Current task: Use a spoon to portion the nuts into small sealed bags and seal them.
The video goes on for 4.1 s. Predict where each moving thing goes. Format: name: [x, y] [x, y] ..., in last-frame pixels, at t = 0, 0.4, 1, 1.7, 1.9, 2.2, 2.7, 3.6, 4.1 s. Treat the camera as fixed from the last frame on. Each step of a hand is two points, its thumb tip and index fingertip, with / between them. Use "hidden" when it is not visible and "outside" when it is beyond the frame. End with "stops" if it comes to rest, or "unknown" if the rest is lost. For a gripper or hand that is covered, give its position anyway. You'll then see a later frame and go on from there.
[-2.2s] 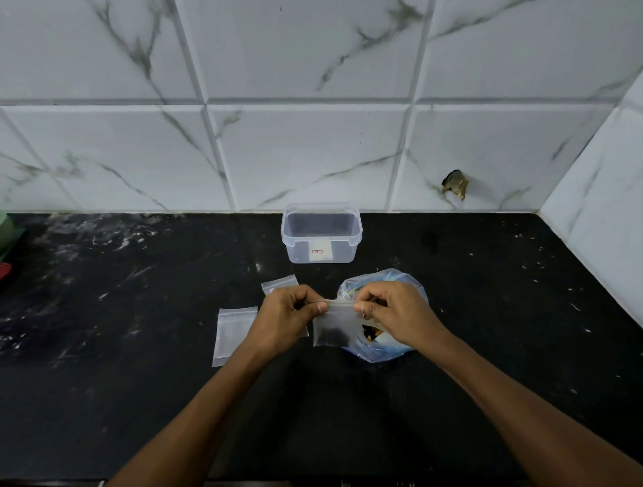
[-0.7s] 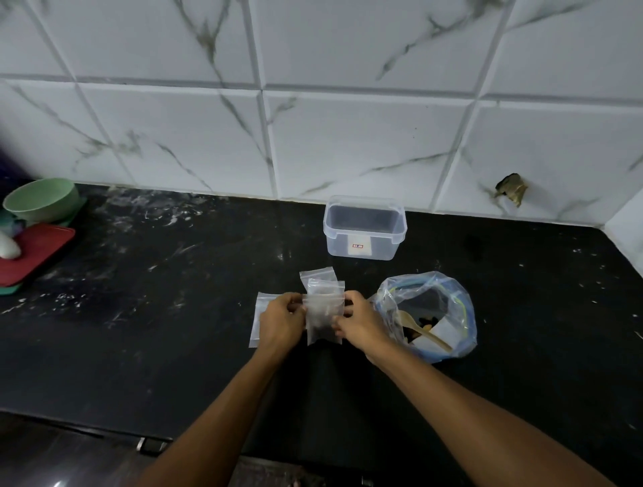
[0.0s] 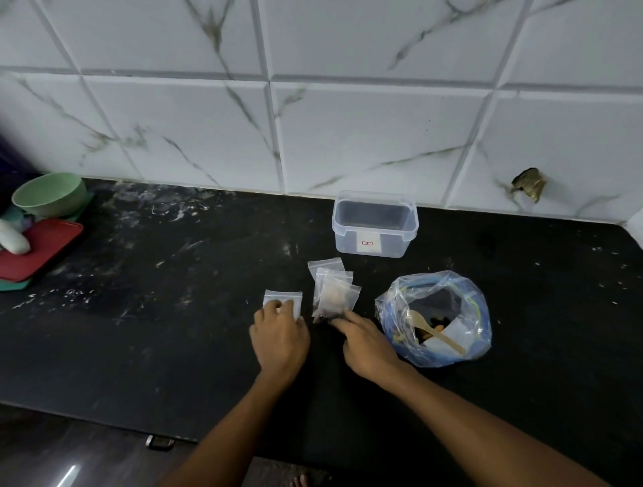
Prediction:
small clear zip bag: [283, 302] [287, 313] [352, 301] [397, 324] [404, 325] [414, 327] [425, 329] [416, 325] [414, 321]
left hand: [300, 318]/[291, 303] [284, 323]/[280, 316] [337, 328]/[338, 304] [386, 297]/[391, 312] [391, 306]/[396, 319] [399, 323]/[394, 336] [432, 365]/[421, 287] [435, 352]/[405, 285] [424, 333]/[402, 289]
right hand: [349, 338]/[328, 317] [341, 337]/[332, 316] [365, 287]/[356, 288] [390, 314]/[389, 316] [398, 320]/[398, 325] [405, 318]/[407, 314] [417, 296]/[421, 302] [410, 312]/[397, 306] [423, 297]/[413, 309]

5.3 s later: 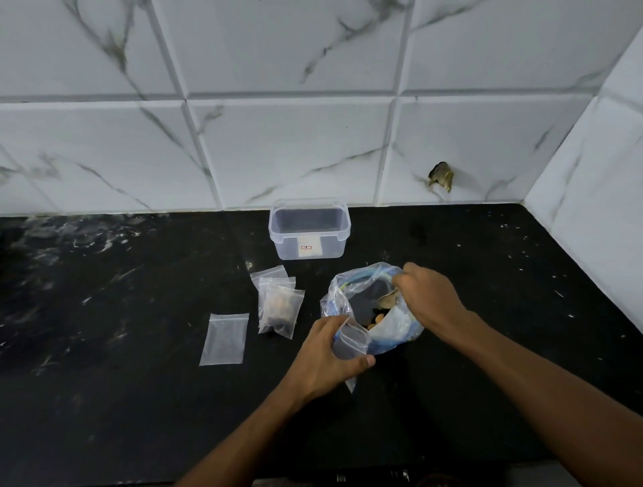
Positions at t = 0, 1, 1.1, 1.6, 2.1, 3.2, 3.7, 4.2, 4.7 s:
small clear zip bag: [351, 346] [348, 343] [348, 339] [350, 321] [337, 322] [336, 321] [341, 316] [336, 324] [340, 325]
small wooden spoon: [391, 297] [383, 311] [386, 308] [379, 297] [390, 286] [385, 299] [359, 299] [392, 288] [368, 316]
left hand: [373, 362]/[355, 319] [371, 355]/[349, 315] [369, 350]/[350, 313] [374, 329]/[354, 299] [360, 329]/[340, 303] [360, 333]/[339, 304] [365, 323]/[345, 297] [359, 329]/[339, 306] [359, 332]/[346, 309]
right hand: [400, 289]/[394, 282] [409, 299]/[400, 303] [417, 299]/[408, 303] [401, 281]/[394, 287] [415, 268]/[408, 270] [418, 298]/[409, 298] [377, 299]/[369, 297] [416, 278]/[410, 282] [376, 308]/[370, 316]

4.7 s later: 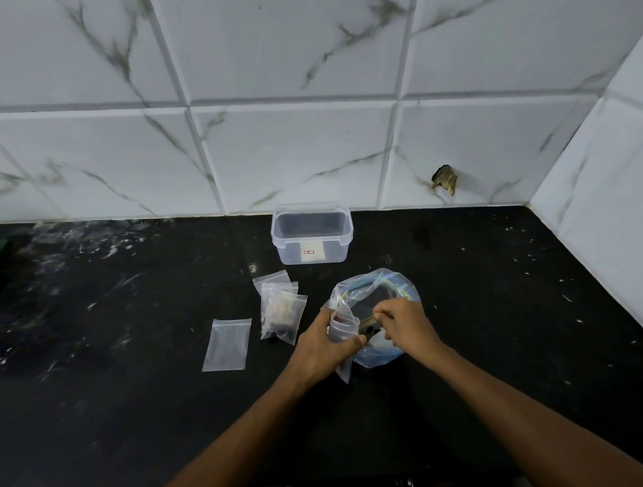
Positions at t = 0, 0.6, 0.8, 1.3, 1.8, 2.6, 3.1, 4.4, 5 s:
small clear zip bag: [343, 331] [334, 324] [338, 323] [334, 322] [338, 332] [334, 326] [338, 324] [330, 313] [290, 337]
small wooden spoon: [371, 321] [387, 302] [378, 292] [345, 307] [393, 311] [385, 304] [349, 311] hidden hidden
left hand: [362, 338]/[349, 315] [358, 333]/[339, 308] [361, 333]/[341, 306] [365, 322]/[341, 298] [363, 335]/[345, 307] [356, 333]/[340, 307] [367, 329]/[345, 304] [361, 319]/[336, 292] [282, 307]/[290, 313]
right hand: [380, 313]/[373, 322] [418, 298]/[409, 300] [410, 284]/[402, 287] [369, 331]/[363, 325] [412, 302]/[412, 315] [420, 301]/[409, 302] [370, 328]/[365, 323] [342, 316]/[342, 305] [311, 308]/[310, 311]

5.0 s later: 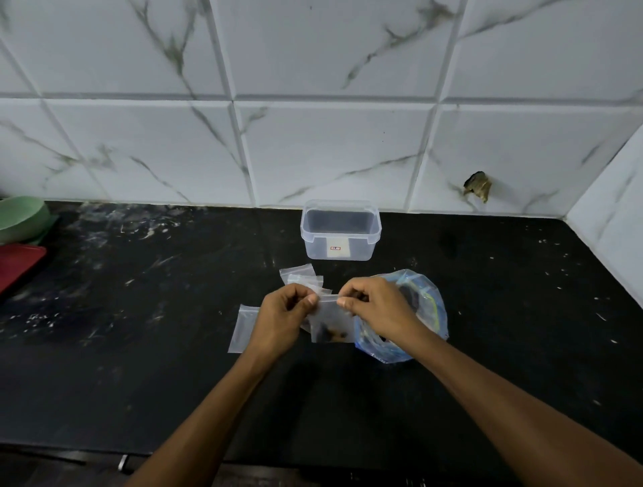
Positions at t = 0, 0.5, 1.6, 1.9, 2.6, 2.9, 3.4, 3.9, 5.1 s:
small clear zip bag: [332, 319] [304, 329] [294, 318] [295, 316] [314, 314] stops
small clear zip bag: [243, 329] [243, 329] [243, 329] [253, 327] [339, 300] [374, 314] [381, 323] [390, 334] [382, 311]
left hand: [311, 297]/[318, 303] [290, 313]/[294, 316] [254, 329]/[228, 322] [244, 330]/[237, 329] [323, 302]/[328, 308] [351, 295]/[346, 291] [372, 302]/[377, 315] [378, 313]/[372, 327] [393, 331]/[364, 277]
right hand: [338, 301]/[337, 304] [318, 309]/[316, 312] [319, 294]/[317, 283] [317, 306]/[315, 306] [354, 282]/[349, 289] [389, 300]/[387, 304] [378, 312]/[377, 321] [391, 313]/[396, 310] [402, 304]/[385, 298]

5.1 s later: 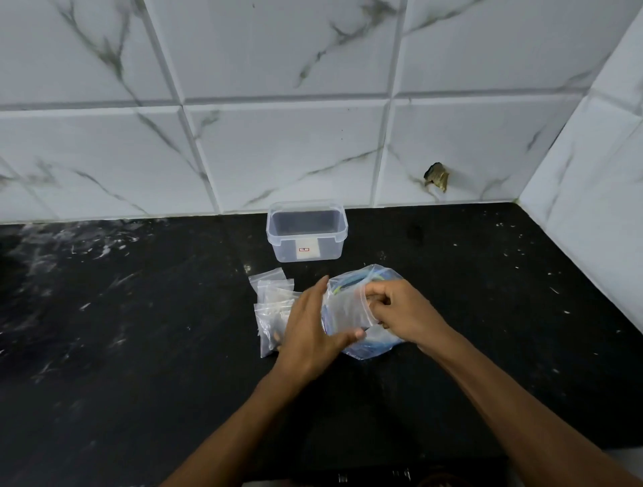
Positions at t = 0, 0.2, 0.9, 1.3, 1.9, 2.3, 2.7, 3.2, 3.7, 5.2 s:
small clear zip bag: [348, 310] [353, 316] [349, 312] [332, 313] [346, 340] [345, 340] [348, 339] [345, 335] [344, 334] [344, 314]
small wooden spoon: [361, 311] [361, 311] [361, 311] [361, 311] [367, 311] [372, 300] [364, 310] [364, 303] [378, 294] [363, 301]
left hand: [363, 328]/[331, 276] [377, 342]/[350, 268] [371, 329]/[347, 279] [353, 328]/[327, 285] [365, 365]/[344, 308] [365, 362]/[348, 306] [366, 360]/[347, 306] [365, 354]/[346, 303] [364, 355]/[346, 307] [366, 324]/[342, 295]
right hand: [370, 300]/[354, 296] [359, 308]/[348, 304] [357, 299]/[348, 300] [382, 289]/[382, 290] [378, 322]/[382, 319] [388, 291]/[378, 289] [377, 300]/[364, 297] [384, 295]/[372, 292] [400, 290]/[393, 287] [375, 303]/[364, 296]

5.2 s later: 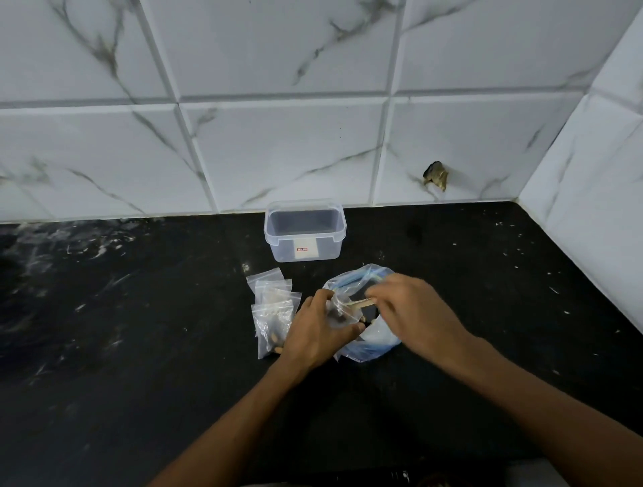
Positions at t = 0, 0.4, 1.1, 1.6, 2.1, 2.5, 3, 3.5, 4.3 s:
small wooden spoon: [361, 303] [377, 280] [360, 321] [383, 315] [376, 300] [376, 299] [349, 314] [384, 309] [378, 317]
left hand: [364, 326]/[341, 296] [359, 326]/[331, 297] [356, 335]/[340, 305] [355, 335]/[333, 301] [356, 334]/[330, 297] [355, 335]/[328, 296] [360, 332]/[336, 298] [358, 335]/[336, 302] [353, 337]/[333, 303]
right hand: [374, 304]/[363, 297] [404, 272]/[395, 269] [371, 316]/[361, 316] [409, 315]/[401, 315] [406, 294]/[397, 296] [407, 293]/[396, 293] [368, 341]/[361, 325] [397, 300]/[393, 310] [408, 317]/[397, 315]

